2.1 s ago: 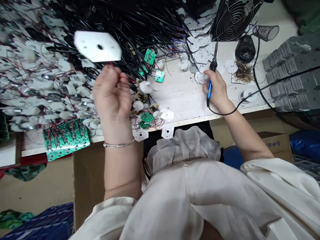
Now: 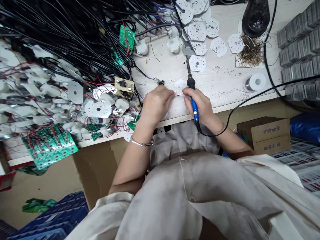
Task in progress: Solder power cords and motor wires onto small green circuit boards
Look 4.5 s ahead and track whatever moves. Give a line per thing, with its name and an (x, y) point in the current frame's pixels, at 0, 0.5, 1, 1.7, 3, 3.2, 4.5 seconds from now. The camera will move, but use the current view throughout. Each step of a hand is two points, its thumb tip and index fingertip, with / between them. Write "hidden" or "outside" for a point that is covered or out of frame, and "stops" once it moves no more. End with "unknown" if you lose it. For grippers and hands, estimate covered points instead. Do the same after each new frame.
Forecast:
blue soldering iron: (193, 93) (198, 92) (254, 96) (250, 93) (210, 107) (210, 107) (191, 100)
white octagonal LED plate: (180, 89) (182, 94) (185, 97) (185, 97) (185, 97) (185, 97) (180, 99)
left hand: (172, 94)/(175, 94) (174, 93)/(175, 95) (174, 91)/(175, 93) (174, 92)/(175, 94) (174, 100)/(175, 102) (173, 100)/(176, 102) (169, 98)/(172, 100)
right hand: (186, 98)/(180, 92) (191, 99)/(186, 87) (260, 88)/(252, 84) (254, 84)/(249, 81) (205, 101)/(199, 104) (205, 102)/(199, 104) (187, 104)/(182, 96)

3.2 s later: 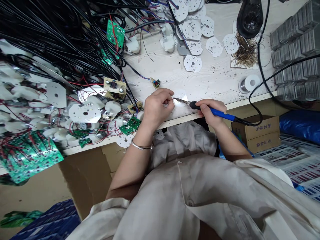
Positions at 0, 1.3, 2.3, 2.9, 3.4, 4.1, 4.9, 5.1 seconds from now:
blue soldering iron: (206, 109) (187, 102) (187, 102) (207, 109) (204, 111) (203, 106) (191, 102) (190, 103)
left hand: (169, 102)/(171, 104) (164, 100)/(167, 102) (167, 98)/(168, 99) (167, 99)/(169, 102) (167, 99)/(169, 103) (167, 99)/(169, 102) (81, 74)/(96, 75) outside
right hand: (201, 104)/(196, 106) (183, 106)/(177, 98) (183, 106)/(177, 98) (206, 104)/(198, 104) (198, 105)/(191, 107) (198, 105)/(194, 97) (185, 108)/(183, 97) (185, 107)/(182, 99)

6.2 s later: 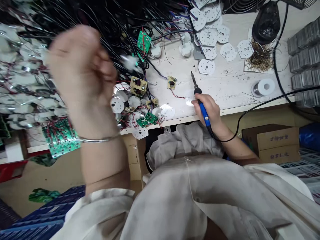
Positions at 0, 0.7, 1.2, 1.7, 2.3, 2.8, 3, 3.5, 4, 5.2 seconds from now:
blue soldering iron: (201, 102) (203, 101) (217, 109) (215, 110) (217, 105) (204, 99) (204, 100) (203, 100) (221, 107) (222, 107)
right hand: (195, 104)/(194, 95) (197, 105)/(196, 95) (216, 103)/(208, 104) (212, 105)/(205, 106) (216, 105)/(211, 97) (197, 105)/(196, 92) (197, 104)/(196, 92) (197, 104)/(195, 93) (221, 100)/(211, 101) (225, 101)/(214, 101)

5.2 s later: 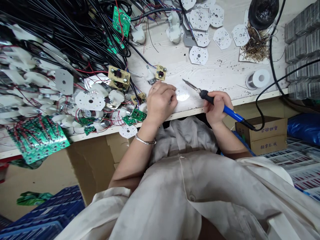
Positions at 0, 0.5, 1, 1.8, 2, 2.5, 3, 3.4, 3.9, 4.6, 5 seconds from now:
blue soldering iron: (215, 101) (225, 83) (208, 67) (196, 84) (196, 83) (193, 86) (192, 85) (193, 84) (192, 86) (193, 86) (192, 83)
white octagonal LED plate: (182, 93) (182, 93) (177, 90) (51, 47) (51, 47) hidden hidden hidden hidden hidden hidden
white octagonal LED plate: (198, 55) (198, 55) (197, 65) (187, 84) (187, 83) (185, 82) (184, 82) (184, 80) (184, 82) (186, 81) (182, 79)
small green and tan circuit board with cord: (161, 73) (161, 73) (160, 71) (126, 78) (126, 78) hidden hidden hidden hidden hidden hidden
larger green circuit board with red wire: (122, 21) (122, 21) (122, 21) (122, 21) (122, 21) (116, 30) (118, 33) (117, 44) (98, 28) (128, 52) (128, 52)
small green circuit board with cord: hidden hidden hidden hidden hidden hidden hidden hidden hidden (154, 65) (157, 72)
left hand: (173, 95)/(176, 97) (174, 96)/(177, 98) (165, 86)/(166, 88) (107, 70)/(99, 54) (162, 68)/(156, 51) (141, 63)/(123, 35) (136, 58)/(122, 34) (129, 57)/(110, 24) (109, 39)/(88, 12) (153, 67)/(158, 69) (167, 88)/(173, 73)
right hand: (219, 95)/(207, 96) (217, 83)/(213, 74) (201, 75)/(197, 65) (188, 88)/(184, 80) (188, 89)/(185, 79) (189, 90)/(182, 81) (189, 89)/(183, 82) (188, 89)/(183, 81) (189, 89)/(182, 82) (189, 89)/(183, 81) (187, 88)/(181, 78)

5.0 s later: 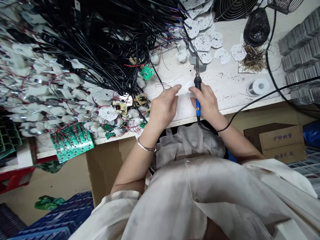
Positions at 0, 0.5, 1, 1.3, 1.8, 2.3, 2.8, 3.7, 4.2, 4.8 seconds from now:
blue soldering iron: (198, 93) (195, 95) (200, 98) (204, 98) (250, 93) (249, 93) (233, 102) (220, 101) (220, 101) (202, 102)
white octagonal LED plate: (189, 89) (186, 94) (189, 100) (191, 103) (193, 98) (193, 98) (193, 98) (193, 98) (193, 98) (191, 101)
small green circuit board with cord: (168, 85) (170, 90) (163, 92) (169, 91) stops
left hand: (176, 97)/(181, 85) (173, 98)/(175, 95) (179, 96)/(182, 96) (183, 100)/(185, 101) (186, 100)/(187, 100) (186, 100)/(187, 100) (184, 101)/(187, 102) (184, 102)/(185, 105) (183, 103)/(185, 105) (185, 102)/(187, 102)
right hand: (193, 97)/(188, 88) (193, 99)/(185, 95) (198, 104)/(189, 100) (197, 103)/(192, 99) (252, 87)/(248, 83) (250, 87)/(246, 83) (229, 97)/(225, 95) (217, 95)/(211, 100) (217, 93)/(212, 99) (197, 106)/(192, 97)

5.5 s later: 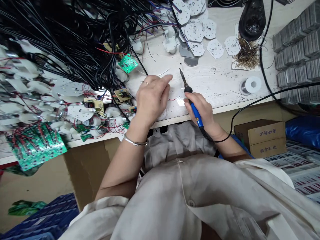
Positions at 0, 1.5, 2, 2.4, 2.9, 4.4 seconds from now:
blue soldering iron: (191, 101) (191, 101) (207, 107) (204, 107) (206, 107) (193, 106)
left hand: (167, 88)/(170, 77) (172, 97)/(173, 100) (171, 98)/(173, 101) (171, 98)/(172, 101) (170, 98)/(172, 102) (27, 67)/(21, 81)
right hand: (186, 104)/(181, 94) (186, 104)/(180, 94) (205, 102)/(198, 102) (199, 103)/(194, 103) (203, 101)/(197, 102) (188, 109)/(184, 100)

